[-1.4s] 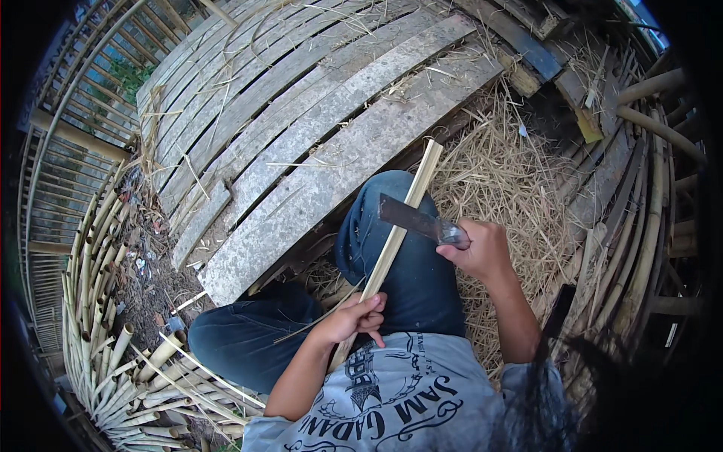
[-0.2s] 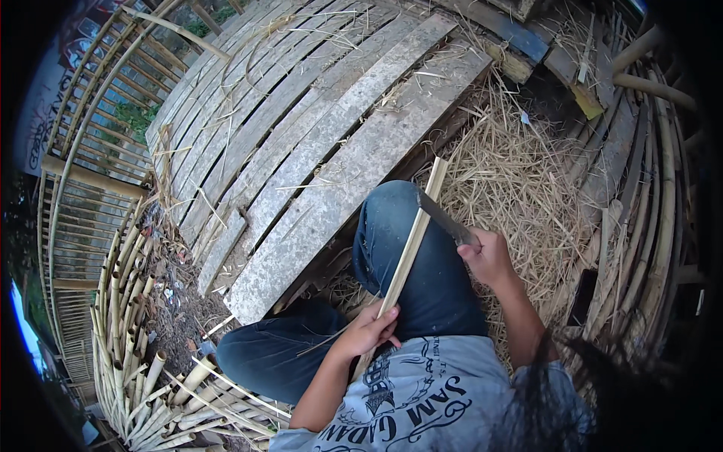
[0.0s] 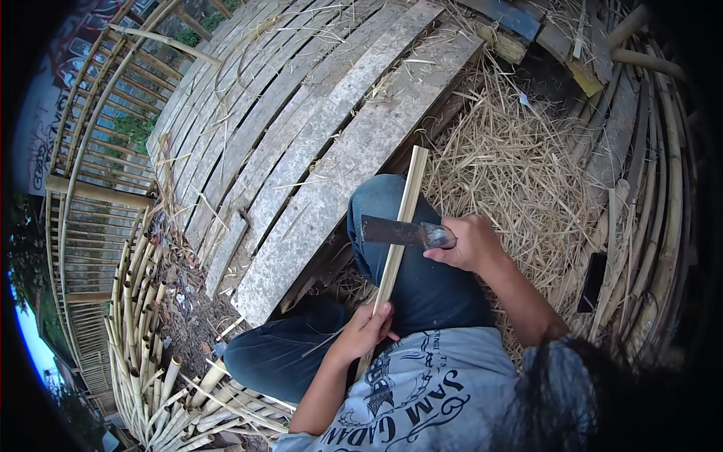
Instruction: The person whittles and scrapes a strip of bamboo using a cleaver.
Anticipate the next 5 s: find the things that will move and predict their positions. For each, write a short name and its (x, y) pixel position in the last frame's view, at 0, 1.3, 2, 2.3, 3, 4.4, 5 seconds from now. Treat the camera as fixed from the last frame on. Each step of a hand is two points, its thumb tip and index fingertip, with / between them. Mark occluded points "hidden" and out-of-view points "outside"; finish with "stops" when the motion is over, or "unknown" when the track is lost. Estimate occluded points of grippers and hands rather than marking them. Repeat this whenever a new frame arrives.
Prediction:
long pale bamboo strip: (393, 262) (397, 265) (401, 265) (377, 255) (392, 249) (399, 273) (401, 257)
steel cleaver: (411, 234) (411, 242) (517, 156) (409, 227) (397, 254) (518, 90) (388, 272)
left hand: (388, 302)/(389, 322) (388, 304)/(388, 326) (389, 306)/(390, 326) (376, 298)/(377, 314) (384, 297)/(381, 301) (391, 308)/(388, 312) (393, 297)/(392, 304)
right hand: (422, 259)/(453, 243) (425, 262)/(457, 242) (517, 150)/(517, 181) (425, 233)/(450, 232) (410, 275)/(447, 244) (514, 91)/(543, 113) (404, 292)/(442, 261)

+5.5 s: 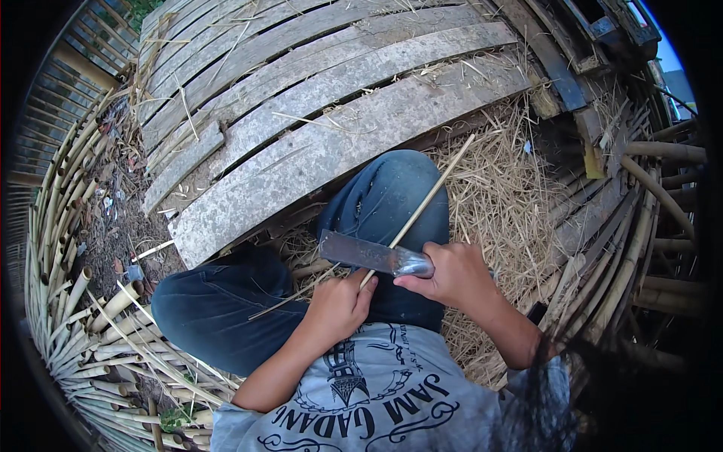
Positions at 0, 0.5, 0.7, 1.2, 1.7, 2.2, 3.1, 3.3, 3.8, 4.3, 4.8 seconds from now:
long pale bamboo strip: (391, 247) (389, 255) (389, 261) (392, 254) (393, 261) (390, 255) (387, 254) (381, 259) (380, 239) (370, 249) (347, 238)
steel cleaver: (382, 259) (428, 216) (412, 247) (427, 236) (571, 192) (442, 193) (421, 226) (561, 150) (434, 223) (516, 145) (464, 169)
left hand: (374, 281)/(368, 282) (372, 283)/(364, 288) (378, 285)/(370, 290) (373, 282)/(362, 288) (376, 289)/(368, 294) (371, 289)/(360, 296) (369, 287)/(359, 297) (362, 296)/(353, 307) (362, 286)/(345, 310) (352, 291)/(343, 311) (341, 279)/(328, 311)
right hand: (395, 284)/(435, 267) (440, 234)/(477, 232) (416, 273)/(456, 259) (433, 260)/(474, 233) (568, 202)/(559, 231) (443, 220)/(474, 219) (434, 240)/(472, 215) (562, 158)/(572, 184) (434, 250)/(448, 249) (515, 148)/(514, 179) (440, 191)/(438, 194)

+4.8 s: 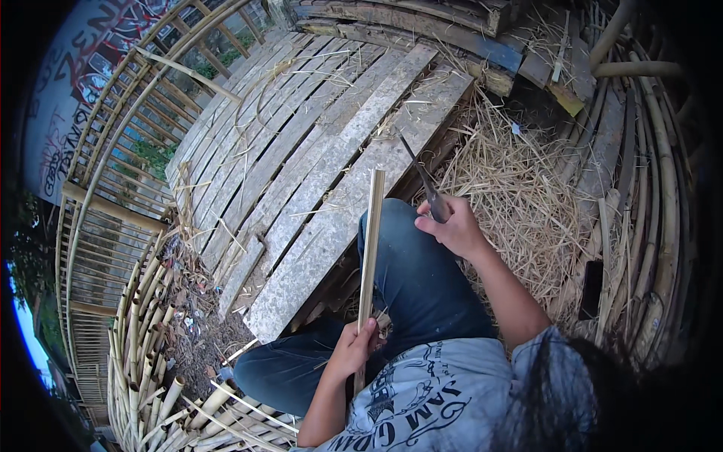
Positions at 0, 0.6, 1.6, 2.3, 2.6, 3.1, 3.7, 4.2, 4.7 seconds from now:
long pale bamboo strip: (367, 282) (378, 285) (337, 236) (385, 256) (397, 262) (397, 264) (396, 267) (403, 268) (402, 274)
steel cleaver: (430, 192) (427, 114) (405, 164) (398, 228) (403, 243) (409, 239) (432, 198) (413, 240) (432, 223)
left hand: (371, 315)/(371, 343) (376, 328)/(378, 349) (340, 262)/(343, 290) (383, 266)/(383, 295) (392, 272)/(391, 301) (393, 274)/(393, 304) (393, 279)/(396, 307) (399, 284)/(405, 315) (398, 288)/(401, 316)
right hand: (416, 219)/(423, 221) (392, 167)/(393, 162) (399, 204)/(406, 200) (401, 248)/(433, 235) (412, 259)/(440, 242) (416, 255)/(447, 236) (441, 214)/(469, 206) (418, 256)/(451, 239) (436, 237)/(466, 224)

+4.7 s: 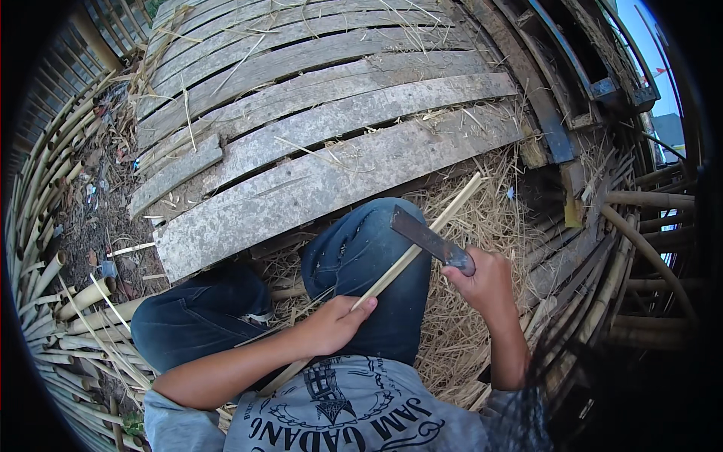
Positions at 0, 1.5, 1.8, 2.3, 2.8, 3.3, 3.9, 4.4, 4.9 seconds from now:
long pale bamboo strip: (383, 284) (381, 278) (380, 292) (371, 286) (373, 291) (360, 312) (364, 311) (359, 309) (350, 321)
steel cleaver: (437, 246) (414, 252) (499, 200) (412, 255) (444, 232) (467, 229) (478, 200) (409, 267) (556, 247)
left hand: (374, 298)/(361, 326) (363, 305)/(350, 331) (357, 318)/(340, 341) (351, 319)/(336, 347) (356, 321)/(340, 342) (349, 330)/(332, 351) (347, 334)/(331, 352) (342, 336)/(324, 359) (332, 346)/(316, 365)
right hand: (438, 265)/(466, 266) (421, 274)/(451, 265) (495, 216)/(505, 236) (420, 279)/(449, 275) (445, 260)/(470, 248) (460, 249)/(475, 260) (481, 223)/(494, 240) (417, 291)/(442, 282) (543, 249)/(527, 268)

